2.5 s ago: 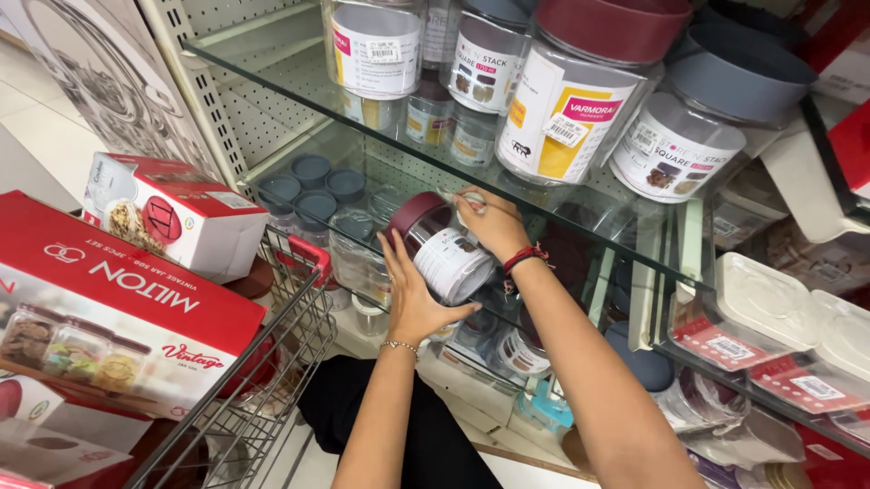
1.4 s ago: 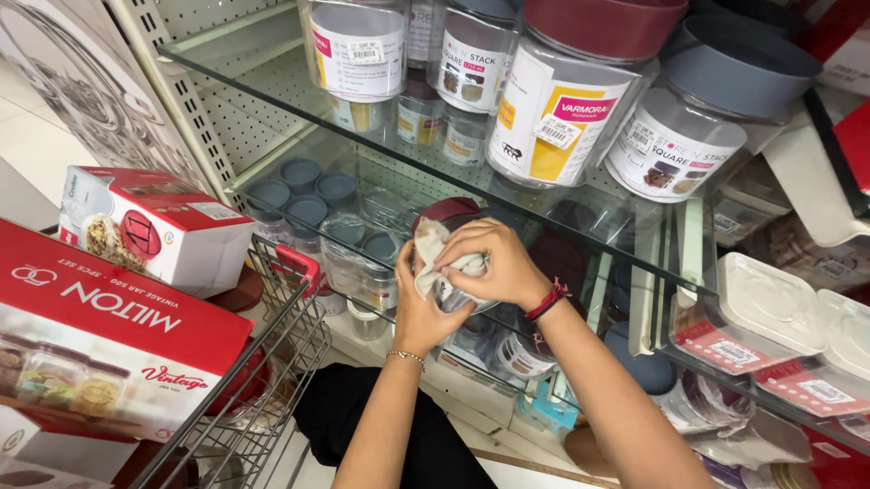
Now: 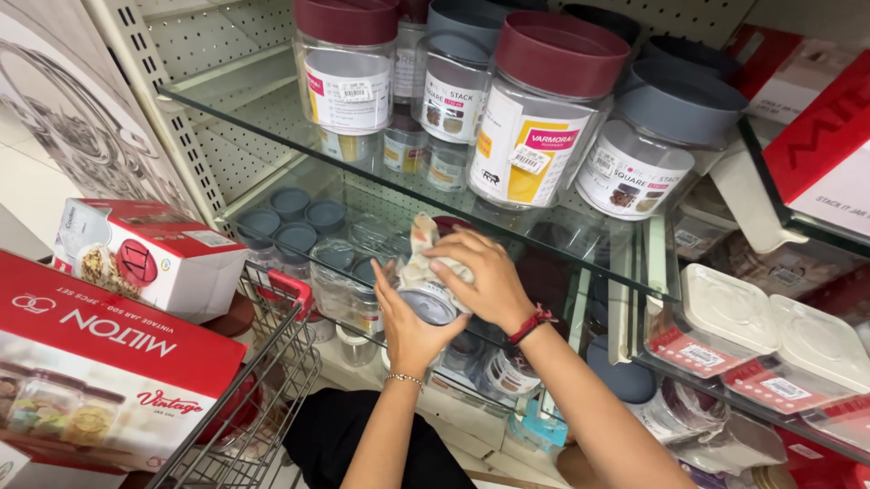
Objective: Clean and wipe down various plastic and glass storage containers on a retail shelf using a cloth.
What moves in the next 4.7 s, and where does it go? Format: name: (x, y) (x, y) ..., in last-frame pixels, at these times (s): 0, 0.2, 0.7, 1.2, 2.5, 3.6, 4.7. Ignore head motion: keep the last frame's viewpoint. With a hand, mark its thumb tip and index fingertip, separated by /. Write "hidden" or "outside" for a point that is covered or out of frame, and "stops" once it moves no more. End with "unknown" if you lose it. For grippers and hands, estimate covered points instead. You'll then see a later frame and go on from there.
white wiping cloth: (432, 255) (397, 254) (496, 243) (493, 252) (456, 226) (357, 245) (387, 241)
medium clear jar with maroon lid: (438, 278) (461, 270) (459, 280) (442, 278) (445, 284) (345, 252) (460, 146)
left hand: (471, 315)/(375, 261) (476, 317)/(402, 260) (484, 323)/(401, 260) (458, 302)/(385, 274) (475, 321)/(399, 267) (371, 317)/(274, 304) (401, 275)/(386, 240)
right hand: (432, 274)/(430, 257) (402, 261)/(398, 249) (485, 228)/(486, 221) (483, 247)/(493, 235) (462, 222)/(467, 213) (370, 286)/(363, 218) (428, 261)/(385, 250)

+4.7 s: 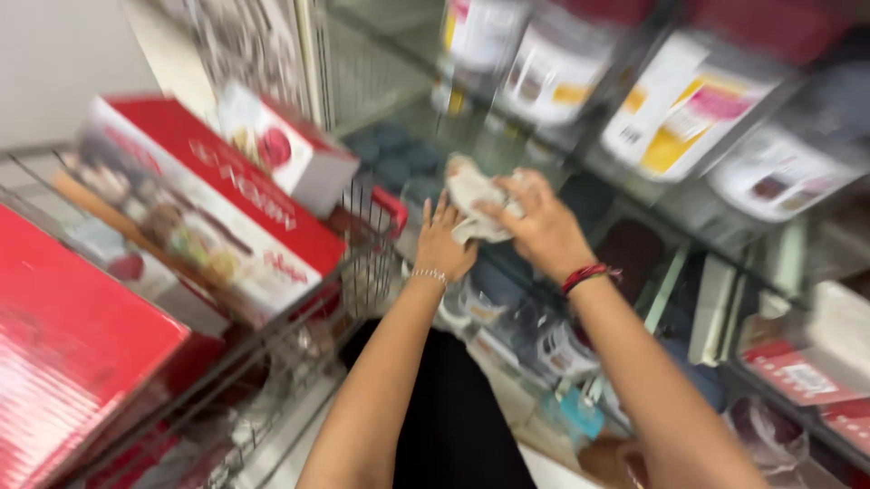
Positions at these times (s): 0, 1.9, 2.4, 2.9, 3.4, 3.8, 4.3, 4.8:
white wiping cloth: (476, 201) (510, 247) (510, 247) (510, 247) (510, 247) (510, 247) (510, 247) (582, 334)
small clear jar with maroon lid: hidden (458, 162) (450, 159) (455, 162) (458, 163) (460, 191) (534, 286) (555, 300)
left hand: (477, 240)/(470, 204) (480, 181)/(409, 145) (478, 200)/(408, 150) (479, 201)/(415, 150) (485, 210)/(424, 151) (487, 229)/(429, 185) (536, 340)/(486, 256) (563, 348)/(502, 266)
right hand: (513, 226)/(478, 205) (502, 146)/(517, 129) unknown

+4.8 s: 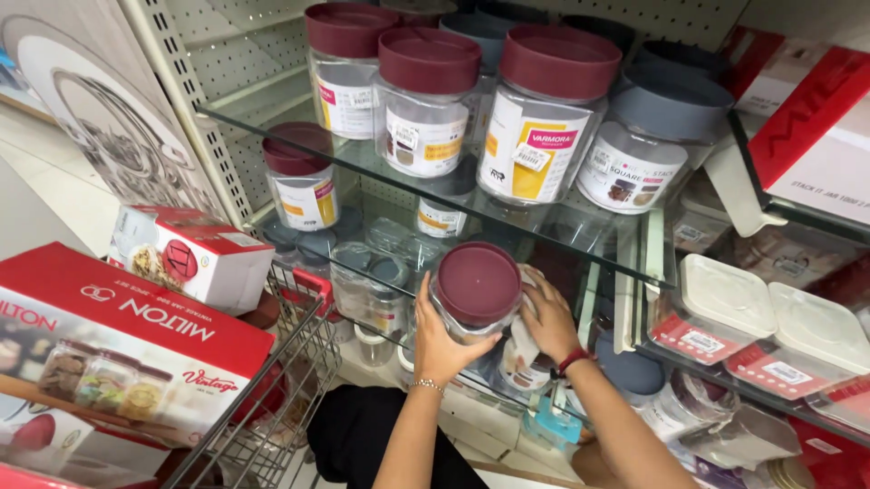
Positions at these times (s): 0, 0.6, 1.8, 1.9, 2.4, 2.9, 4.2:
white wiping cloth: (525, 319) (485, 282) (493, 289) (494, 285) (466, 255) (488, 281) (498, 244)
right hand: (521, 303)/(518, 279) (471, 273)/(479, 262) (486, 302)/(471, 279) (485, 277)/(480, 265) (459, 239)/(459, 228) (464, 267)/(488, 261) (486, 233)/(501, 233)

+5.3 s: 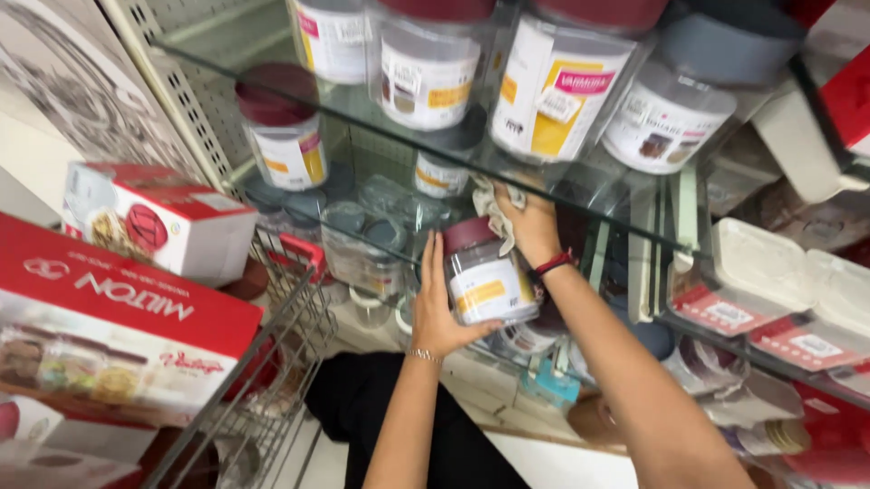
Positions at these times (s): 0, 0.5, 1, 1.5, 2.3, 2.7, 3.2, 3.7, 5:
white wiping cloth: (498, 211) (457, 267) (488, 204) (507, 196) (477, 208) (468, 227) (511, 209) (464, 215) (476, 208)
small clear jar with maroon lid: (487, 272) (451, 246) (477, 247) (483, 247) (461, 249) (457, 264) (467, 251) (460, 259) (459, 258)
left hand: (503, 327)/(433, 234) (482, 289)/(405, 232) (462, 267)/(450, 276) (496, 287)/(475, 295) (486, 285)/(445, 256) (490, 288)/(411, 232) (490, 285)/(411, 236) (493, 291)/(415, 236) (487, 285)/(413, 239)
right hand: (496, 186)/(496, 185) (458, 294)/(436, 281) (480, 210)/(493, 186) (499, 201)/(511, 172) (469, 224)/(470, 186) (452, 243)/(451, 218) (497, 214)/(508, 186) (447, 226)/(450, 198) (467, 212)/(468, 192)

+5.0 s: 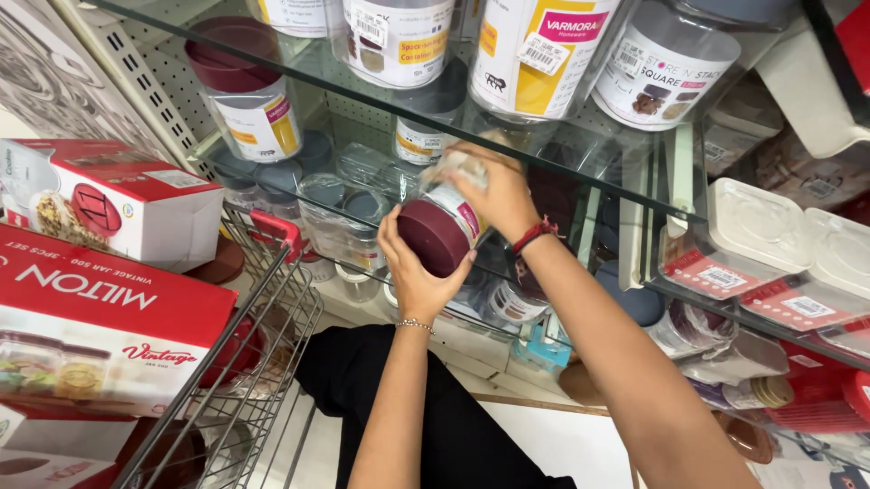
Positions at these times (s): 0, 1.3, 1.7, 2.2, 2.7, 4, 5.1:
white wiping cloth: (459, 170) (465, 187) (440, 179) (420, 163) (454, 194) (470, 174) (445, 165)
small clear jar with maroon lid: (443, 224) (455, 237) (438, 227) (438, 221) (437, 233) (449, 228) (375, 212)
left hand: (473, 251)/(394, 206) (481, 273)/(406, 213) (471, 253)/(393, 217) (466, 256)/(397, 204) (470, 253)/(391, 204) (479, 262)/(399, 206) (419, 240)/(298, 206)
right hand: (450, 175)/(450, 153) (453, 191)/(449, 163) (434, 191)/(431, 161) (410, 169)/(412, 147) (451, 212)/(451, 185) (459, 183)/(469, 156) (436, 179)/(449, 145)

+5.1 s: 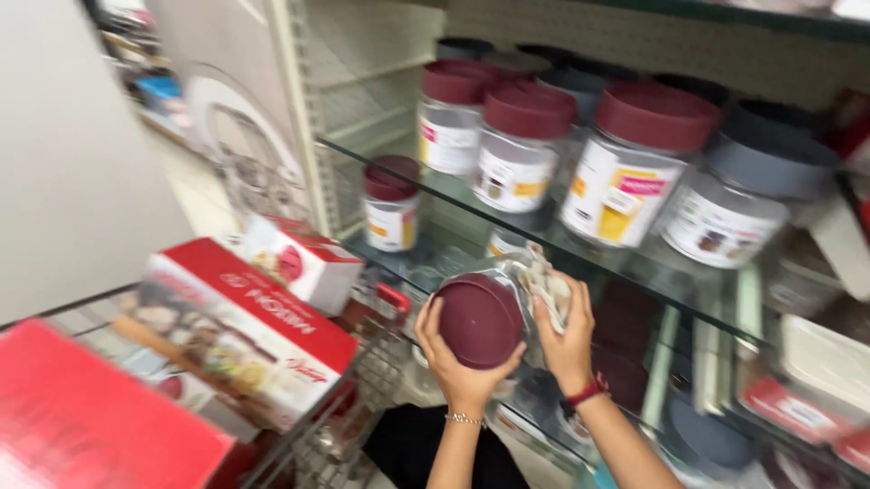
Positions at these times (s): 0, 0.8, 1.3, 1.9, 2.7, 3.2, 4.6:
white wiping cloth: (546, 288) (399, 173) (392, 165) (432, 239) (524, 296) (474, 291) (461, 271)
small clear jar with maroon lid: (485, 315) (347, 102) (388, 105) stops
small clear jar with maroon lid: (391, 204) (391, 204) (391, 204) (394, 228) (472, 294) (464, 302) (469, 307)
left hand: (519, 343)/(438, 298) (379, 99)/(283, 36) (347, 143)/(349, 133) (399, 221)/(392, 209) (476, 314)/(460, 262) (478, 327)/(427, 234) (482, 319)/(451, 257)
right hand: (538, 298)/(551, 274) (385, 203)/(374, 160) (371, 202)/(368, 164) (425, 252)/(439, 230) (526, 276)/(532, 253) (479, 287)/(463, 255) (465, 279)/(461, 261)

